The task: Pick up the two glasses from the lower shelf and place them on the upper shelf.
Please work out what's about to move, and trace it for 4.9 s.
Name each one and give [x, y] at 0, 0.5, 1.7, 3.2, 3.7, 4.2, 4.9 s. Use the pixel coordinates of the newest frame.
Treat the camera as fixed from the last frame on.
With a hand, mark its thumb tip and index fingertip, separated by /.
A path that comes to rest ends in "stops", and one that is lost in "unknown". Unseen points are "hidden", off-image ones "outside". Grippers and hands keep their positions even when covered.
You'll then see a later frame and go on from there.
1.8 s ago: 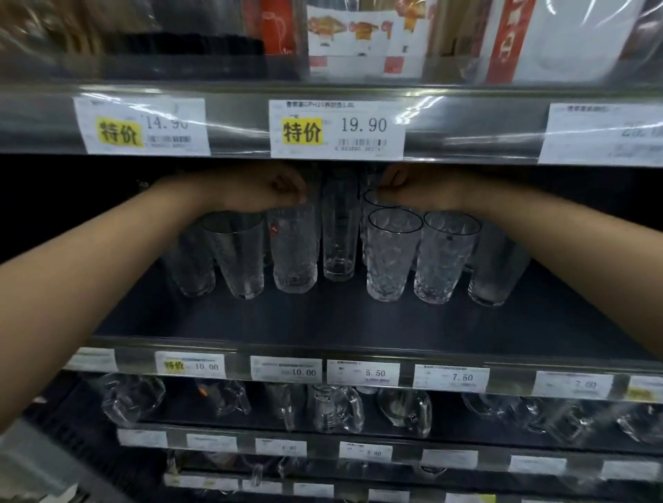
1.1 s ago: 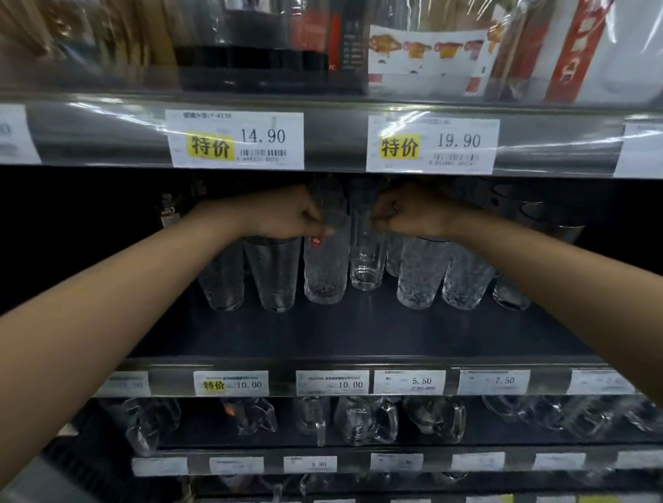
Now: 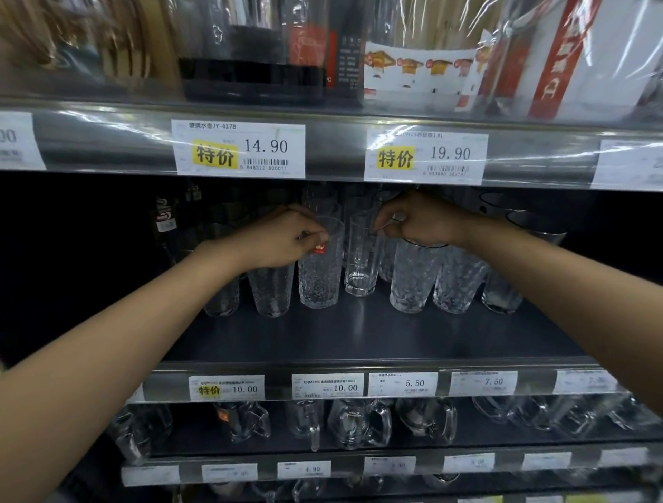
left hand: [326, 233]/[316, 242] [328, 236]/[322, 241] [332, 236]/[315, 247] [211, 204]/[217, 194] [220, 245]/[208, 241] [221, 250]/[224, 243] [224, 250]/[228, 240]
right hand: [386, 229]/[377, 228] [386, 229]/[376, 228] [379, 227]/[373, 223] [301, 200]/[304, 205] [268, 234]/[274, 231] [262, 240]/[258, 235] [267, 240]/[262, 233]

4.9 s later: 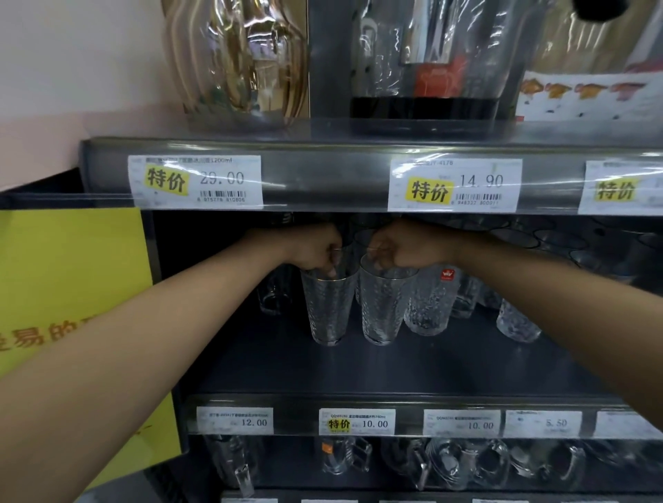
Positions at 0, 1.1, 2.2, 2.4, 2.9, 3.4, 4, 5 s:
clear glass mug with white label: [275, 287] [275, 287] [275, 266] stops
left hand: [333, 275]/[334, 265] [333, 275]/[336, 266] [270, 255]/[244, 223] [284, 282]/[241, 246] [288, 288]/[262, 268] [294, 292]/[267, 272] [282, 294]/[261, 273] [280, 296]/[261, 277]
right hand: [376, 265]/[368, 258] [373, 267]/[370, 258] [375, 265]/[372, 262] [353, 373]/[356, 352] [350, 403]/[350, 360] stops

